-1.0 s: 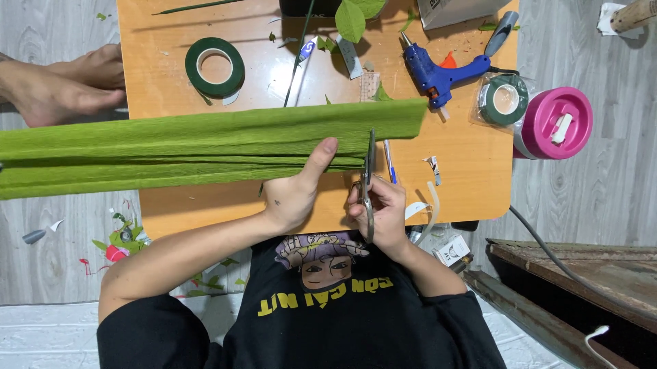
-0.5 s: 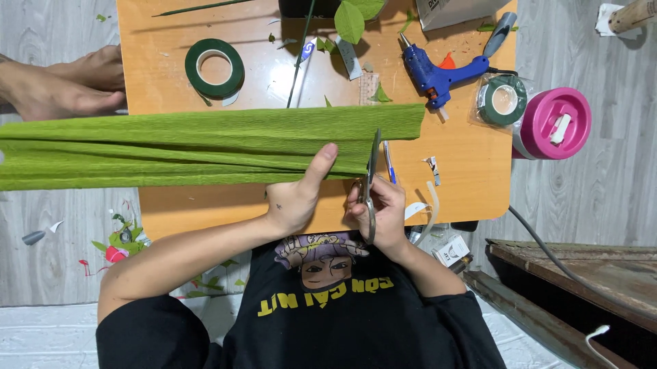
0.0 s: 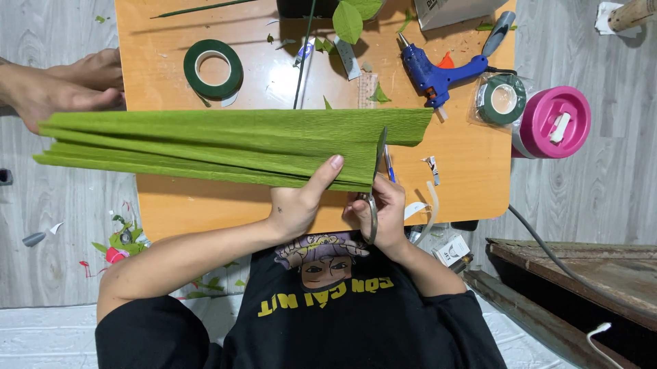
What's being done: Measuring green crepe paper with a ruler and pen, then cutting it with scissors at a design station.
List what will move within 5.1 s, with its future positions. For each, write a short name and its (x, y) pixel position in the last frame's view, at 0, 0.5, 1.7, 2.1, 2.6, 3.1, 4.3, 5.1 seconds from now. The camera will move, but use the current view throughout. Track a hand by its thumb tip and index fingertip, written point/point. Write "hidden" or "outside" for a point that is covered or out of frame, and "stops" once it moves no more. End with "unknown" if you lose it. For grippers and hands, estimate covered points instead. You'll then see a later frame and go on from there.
long green crepe paper sheet: (228, 146) (210, 160) (211, 160) (211, 157) (209, 156) (211, 167) (206, 151) (206, 156)
left hand: (345, 170)/(337, 156) (340, 179)/(344, 166) (347, 183)/(345, 165) (346, 184)/(342, 163) (346, 181)/(342, 160) (343, 182)/(338, 158) (338, 168)/(320, 144) (344, 173)/(332, 151)

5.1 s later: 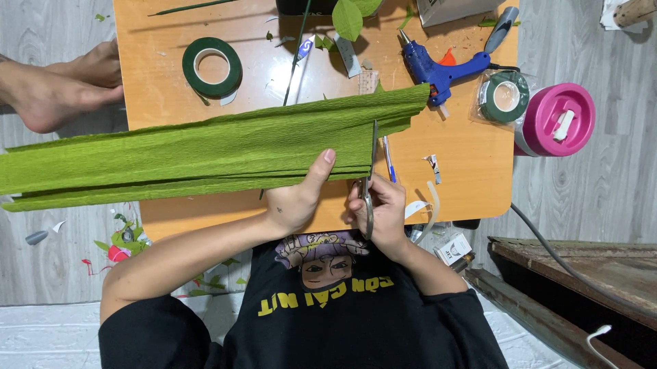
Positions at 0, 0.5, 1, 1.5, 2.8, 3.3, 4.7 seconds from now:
long green crepe paper sheet: (205, 155) (206, 156) (206, 159) (206, 162) (201, 168) (196, 163) (181, 135)
metal scissors: (369, 182) (371, 183) (372, 184) (373, 184) (373, 186) (370, 184) (381, 201)
right hand: (347, 202)/(349, 202) (349, 203)/(350, 202) (350, 203)/(351, 202) (350, 202)/(351, 204) (352, 201)/(348, 198) (350, 201)/(350, 200) (360, 212)/(374, 214)

